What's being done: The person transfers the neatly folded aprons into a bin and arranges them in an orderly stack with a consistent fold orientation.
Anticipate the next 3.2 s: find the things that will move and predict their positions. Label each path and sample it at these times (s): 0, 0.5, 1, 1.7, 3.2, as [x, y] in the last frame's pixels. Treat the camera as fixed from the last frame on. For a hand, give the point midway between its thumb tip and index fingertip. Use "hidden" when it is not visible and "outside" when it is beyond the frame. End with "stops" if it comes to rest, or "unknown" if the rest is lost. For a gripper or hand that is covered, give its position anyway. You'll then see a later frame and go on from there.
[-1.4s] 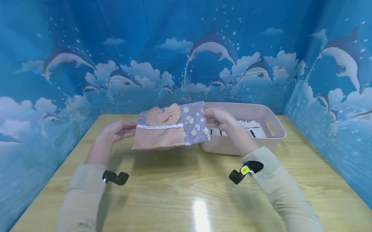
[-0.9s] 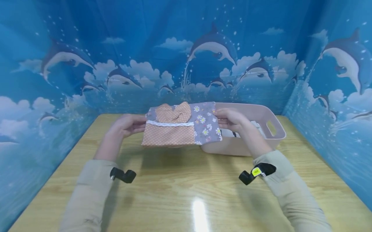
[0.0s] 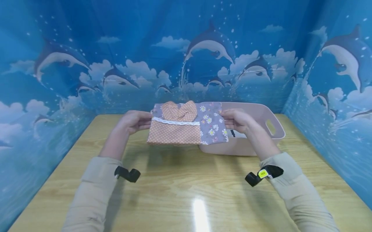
folded purple floral apron with peach bow pocket: [188, 122] [195, 120] [205, 118] [216, 117] [235, 115]
left hand: [151, 116] [159, 113] [168, 110] [180, 109] [201, 107]
right hand: [220, 114] [226, 112] [236, 108] [247, 106] [262, 106]

